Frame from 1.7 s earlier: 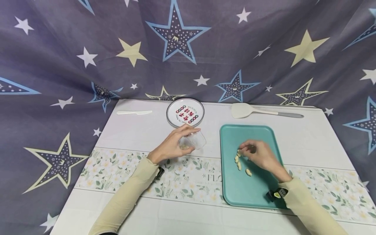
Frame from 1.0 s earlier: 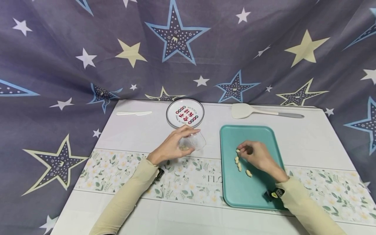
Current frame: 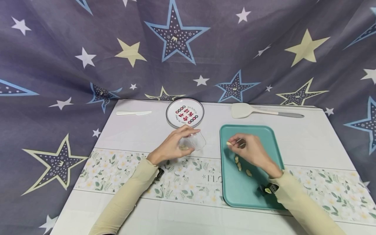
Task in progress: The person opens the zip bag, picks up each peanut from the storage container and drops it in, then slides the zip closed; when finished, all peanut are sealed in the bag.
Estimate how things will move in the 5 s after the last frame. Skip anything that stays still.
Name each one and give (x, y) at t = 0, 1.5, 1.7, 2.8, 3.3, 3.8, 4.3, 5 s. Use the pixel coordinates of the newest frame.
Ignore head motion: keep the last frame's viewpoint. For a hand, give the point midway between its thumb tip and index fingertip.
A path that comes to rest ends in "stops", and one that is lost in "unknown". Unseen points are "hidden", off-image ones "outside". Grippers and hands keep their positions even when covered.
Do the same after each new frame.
peanut in shell: (248, 173) (248, 173) (248, 173) (247, 171) (247, 171) (245, 164) (233, 153) (214, 144)
right hand: (224, 145) (206, 141) (212, 142) (240, 167) (241, 170) (239, 164) (227, 153) (209, 145)

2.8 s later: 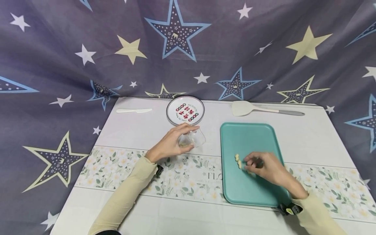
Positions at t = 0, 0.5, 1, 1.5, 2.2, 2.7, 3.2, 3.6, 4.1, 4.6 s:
peanut in shell: (247, 169) (248, 169) (245, 162) (233, 150) (214, 142) (201, 138) (195, 144) hidden hidden hidden
right hand: (240, 165) (241, 168) (240, 162) (228, 151) (210, 143) (196, 138) (204, 137) (221, 141) (234, 154) (235, 161)

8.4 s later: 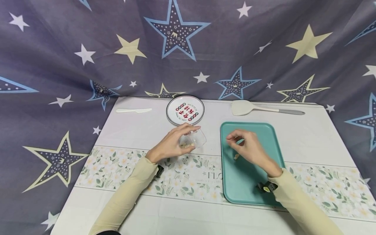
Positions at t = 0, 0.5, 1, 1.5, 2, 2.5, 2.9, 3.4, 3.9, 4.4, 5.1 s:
peanut in shell: (236, 157) (236, 157) (235, 157) (232, 158) (230, 157) (227, 150) (219, 144) (208, 141) (202, 137) hidden hidden
right hand: (223, 140) (231, 149) (231, 156) (228, 159) (226, 157) (222, 151) (215, 145) (203, 140) (197, 139) (202, 137) (205, 139)

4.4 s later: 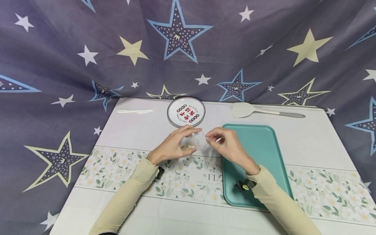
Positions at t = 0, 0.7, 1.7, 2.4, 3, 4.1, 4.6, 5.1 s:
clear zip bag: (193, 142) (195, 143) (196, 143) (197, 144) (198, 149) (204, 154) stops
left hand: (195, 140) (197, 140) (200, 139) (199, 134) (197, 131) (194, 138) (191, 138) (191, 134)

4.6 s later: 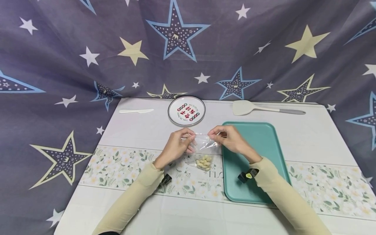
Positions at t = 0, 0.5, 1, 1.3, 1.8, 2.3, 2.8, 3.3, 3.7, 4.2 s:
right hand: (206, 137) (197, 133) (195, 132) (194, 134) (194, 135) (200, 137) (206, 139) stops

